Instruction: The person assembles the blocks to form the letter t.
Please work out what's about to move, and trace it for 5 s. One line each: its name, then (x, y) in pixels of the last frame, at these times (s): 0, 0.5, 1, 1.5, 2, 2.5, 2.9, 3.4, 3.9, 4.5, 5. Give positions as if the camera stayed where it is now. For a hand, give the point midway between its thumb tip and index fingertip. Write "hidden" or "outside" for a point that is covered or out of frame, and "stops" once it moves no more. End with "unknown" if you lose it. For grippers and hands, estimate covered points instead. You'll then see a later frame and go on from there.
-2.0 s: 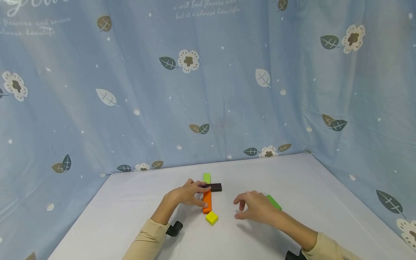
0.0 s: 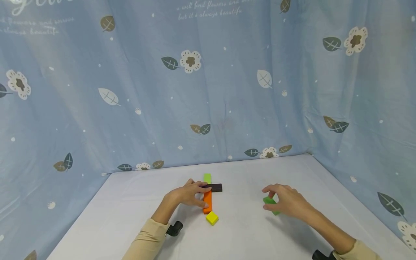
right hand: (263, 203) (268, 204) (271, 206) (271, 207) (272, 209) (272, 209) (272, 209) (273, 208) (273, 208) (272, 205) (271, 204)

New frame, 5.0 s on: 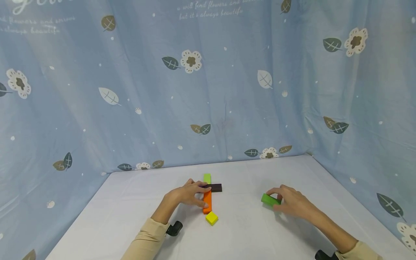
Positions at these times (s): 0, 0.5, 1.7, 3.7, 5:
darker green rectangular block: (271, 201) (267, 201) (257, 201) (240, 212) (231, 220)
right hand: (270, 204) (267, 204) (256, 204) (239, 217) (229, 224)

